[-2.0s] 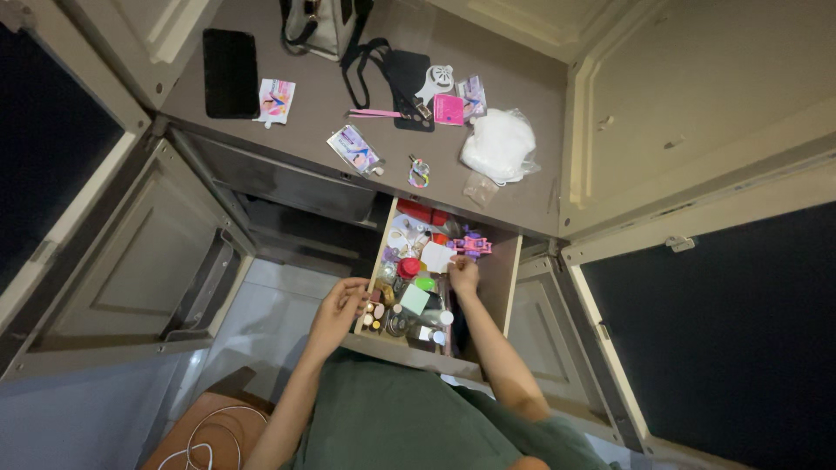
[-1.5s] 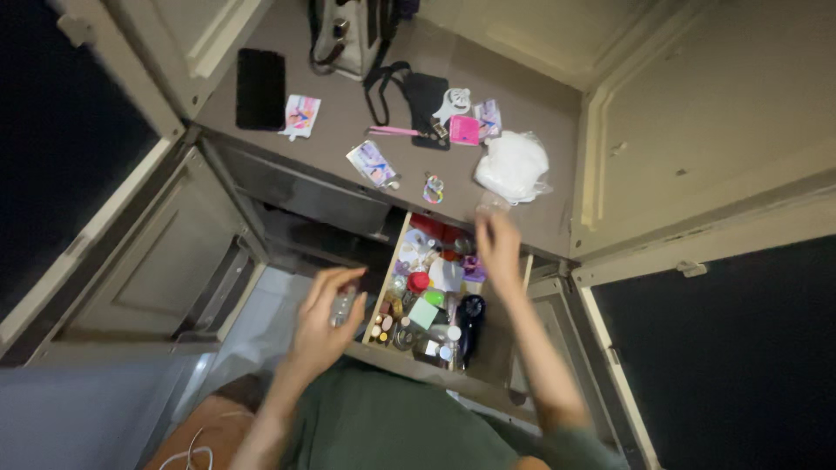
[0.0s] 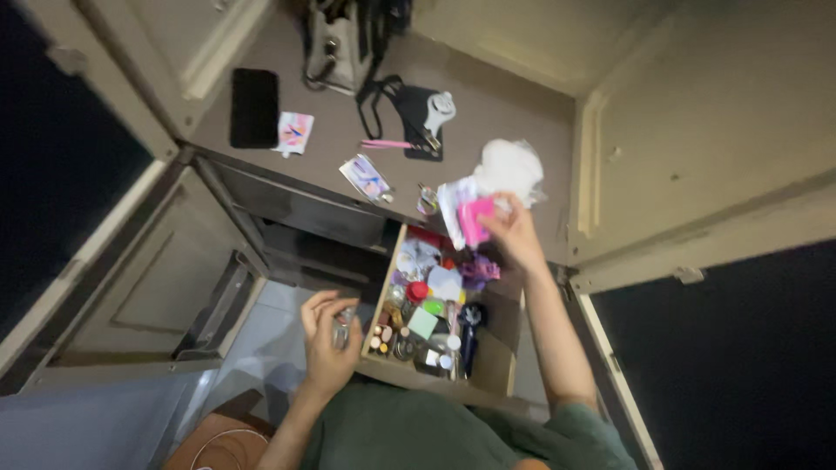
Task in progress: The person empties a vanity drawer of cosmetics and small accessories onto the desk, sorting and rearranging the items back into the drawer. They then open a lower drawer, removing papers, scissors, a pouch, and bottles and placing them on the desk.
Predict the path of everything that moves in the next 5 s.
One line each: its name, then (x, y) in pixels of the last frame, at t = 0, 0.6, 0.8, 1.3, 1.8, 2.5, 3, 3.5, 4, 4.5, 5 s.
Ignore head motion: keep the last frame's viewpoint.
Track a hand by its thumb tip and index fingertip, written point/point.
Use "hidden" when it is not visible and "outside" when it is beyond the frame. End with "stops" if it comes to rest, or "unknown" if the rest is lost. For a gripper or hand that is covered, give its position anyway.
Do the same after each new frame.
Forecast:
pink case with lilac sachet: (468, 215) (452, 281) (449, 269) (442, 255) (408, 254) (406, 262) (406, 262) hidden hidden hidden hidden
purple and white sachet: (366, 178) (366, 178) (366, 178) (366, 178) (366, 178) (366, 178) (361, 172) (405, 269) (416, 249) stops
left hand: (355, 318)/(352, 299) (355, 326)/(357, 311) (352, 326)/(353, 313) (347, 324)/(349, 310) (339, 323)/(342, 311) (338, 317)/(340, 305) (337, 320)/(339, 306) (329, 317)/(332, 305) (331, 317)/(333, 305) (328, 312)/(330, 301) (318, 144)/(294, 119)
right hand: (483, 220)/(490, 202) (454, 277)/(454, 272) (448, 264)/(447, 257) (446, 253)/(446, 245) (404, 245)/(406, 240) (420, 258)/(420, 252) (370, 182)/(377, 162) (421, 264)/(418, 260) (416, 239)/(412, 233) (415, 249)/(415, 244) (435, 280)/(433, 273)

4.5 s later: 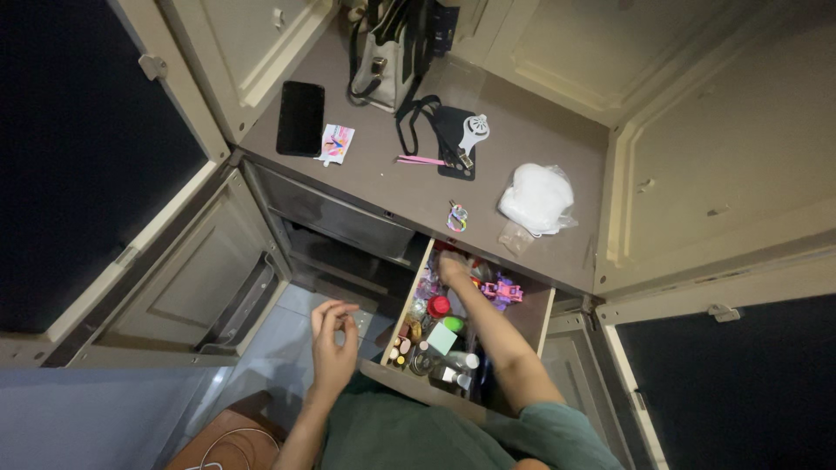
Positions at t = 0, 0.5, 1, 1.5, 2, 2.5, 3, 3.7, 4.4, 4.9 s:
pink and white sachet: (336, 144) (339, 140) (397, 216) (447, 280) hidden hidden hidden hidden hidden hidden
pink tweezers: (419, 159) (419, 159) (419, 159) (419, 159) (419, 159) (419, 159) (415, 154) (487, 317) (462, 303) hidden
left hand: (350, 318)/(353, 308) (355, 156)/(336, 131) (363, 157)/(359, 161) (441, 317)/(438, 299) (402, 341)/(403, 321) (405, 336)/(406, 321) (402, 329)/(403, 320) (386, 339)/(392, 329) stops
right hand: (437, 264)/(438, 260) (456, 297)/(454, 290) (452, 288)/(448, 281) (447, 290)/(445, 279) (428, 248)/(438, 229) (441, 286)/(440, 272) (426, 153)/(423, 148) (500, 316)/(496, 313) (467, 317)/(471, 313) (419, 249)/(433, 236)

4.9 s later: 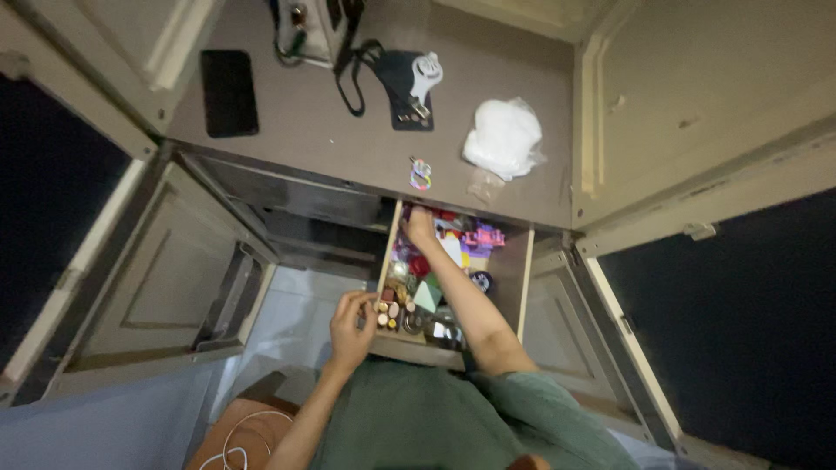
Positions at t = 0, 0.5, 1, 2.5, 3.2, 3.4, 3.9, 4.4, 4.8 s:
multicolored keychain: (421, 174) (421, 174) (422, 173) (414, 298) (430, 283) (445, 252) (430, 241) (429, 242) (427, 235)
left hand: (371, 306)/(374, 296) (373, 303)/(378, 293) (374, 300)/(377, 291) (403, 297)/(404, 289) (420, 304)/(422, 293) (425, 311)/(428, 299) (399, 301)/(401, 293) stops
right hand: (395, 211)/(407, 195) (404, 243)/(398, 239) (418, 167)/(424, 160) (410, 303)/(408, 293) (439, 282)/(432, 275) (441, 250)/(437, 244) (428, 234)/(430, 238) stops

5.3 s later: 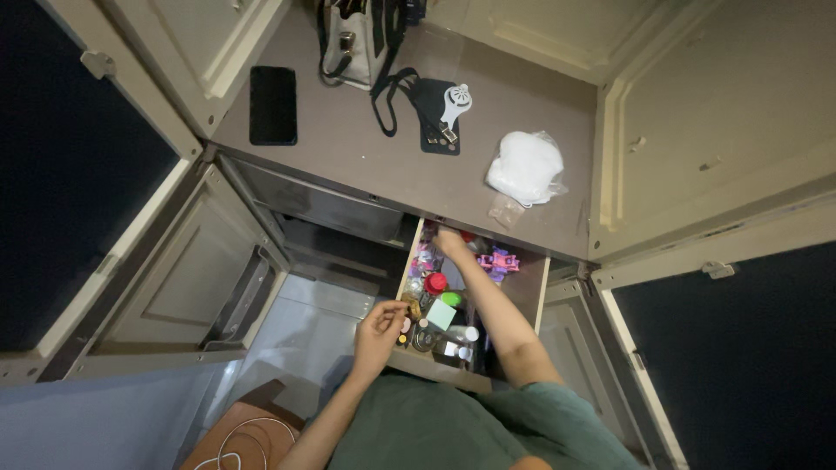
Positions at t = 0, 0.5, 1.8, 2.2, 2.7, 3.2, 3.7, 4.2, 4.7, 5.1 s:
small clear plastic bag: (506, 211) (506, 211) (506, 211) (503, 210) (504, 211) (427, 295) (431, 298) (441, 250) hidden hidden
left hand: (403, 313)/(405, 305) (404, 315)/(407, 307) (405, 315)/(407, 306) (409, 314)/(410, 306) (403, 312)/(405, 303) (423, 299)/(429, 284) (420, 302)/(430, 286) (392, 296)/(390, 273) (384, 294)/(377, 275) (390, 297)/(383, 277)
right hand: (426, 230)/(424, 216) (422, 225)/(427, 220) (429, 262)/(422, 247) (506, 227)/(513, 205) (511, 215)/(511, 204) (435, 312)/(429, 291) (442, 290)/(438, 287) (448, 236)/(450, 232) (430, 238)/(435, 224) (561, 221)/(561, 215)

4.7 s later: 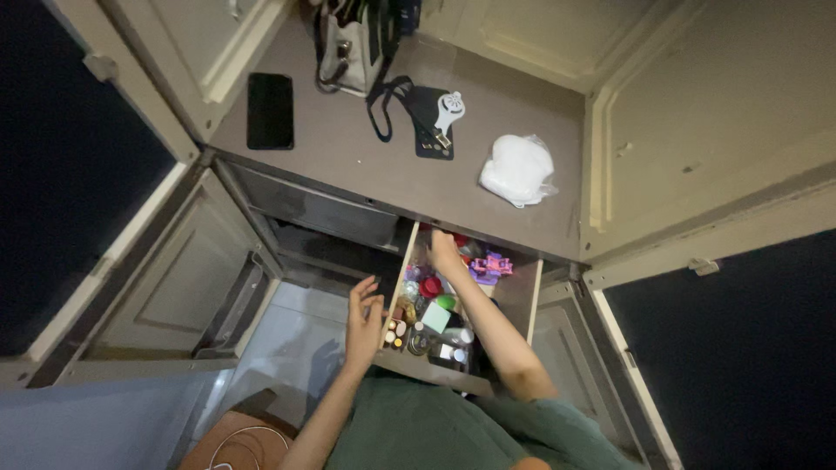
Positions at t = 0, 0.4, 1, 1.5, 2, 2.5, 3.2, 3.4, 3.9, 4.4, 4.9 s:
white masks in plastic wrap: (517, 170) (517, 170) (512, 165) (484, 241) (433, 335) (453, 311) (444, 237) stops
left hand: (380, 298)/(372, 280) (385, 301)/(379, 281) (385, 297)/(379, 277) (411, 305)/(403, 274) (422, 340)/(423, 323) (413, 330)/(407, 303) (404, 321)/(408, 308) (403, 321)/(407, 308) (405, 323)/(409, 310) (409, 317)/(415, 308) (405, 317)/(415, 305)
right hand: (424, 243)/(429, 229) (552, 225)/(552, 219) (520, 176)/(545, 157) (524, 251)/(528, 232) (462, 343)/(464, 308) (475, 320)/(479, 293) (469, 214)/(468, 207) (459, 209)/(451, 205) (457, 218)/(462, 208) (455, 204)/(455, 202) (413, 119)/(430, 109)

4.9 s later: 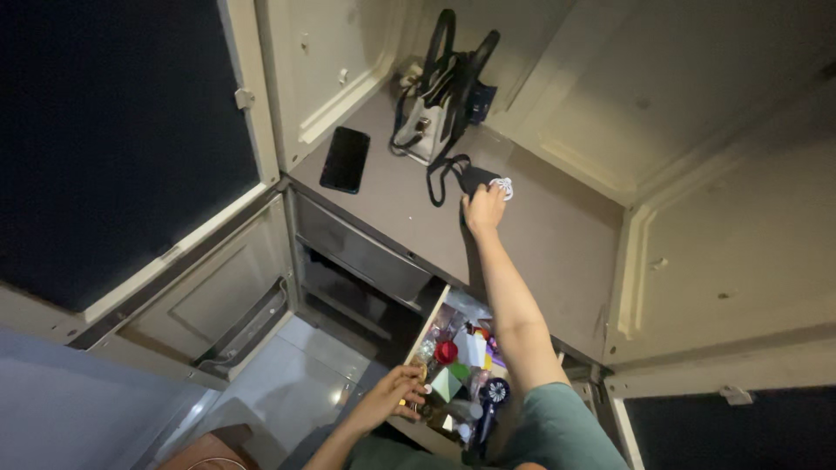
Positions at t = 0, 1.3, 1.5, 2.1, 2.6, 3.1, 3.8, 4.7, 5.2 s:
black strap with buckle: (462, 178) (415, 369) (413, 370) (467, 367) (452, 324) (487, 350) (481, 389) stops
left hand: (413, 377)/(424, 368) (400, 356)/(416, 351) (398, 348)/(423, 347) (396, 352)/(406, 339) (394, 351)/(401, 339) (380, 351)/(390, 339) (386, 353)/(397, 344) (384, 351)/(395, 342) (361, 344)/(373, 334)
right hand: (462, 193)/(480, 188) (432, 388)/(436, 373) (424, 389)/(428, 369) (468, 381)/(466, 368) (451, 309)/(452, 306) (484, 353)/(492, 346) (472, 393)/(492, 381) (513, 358)/(514, 352) (494, 181)/(521, 175)

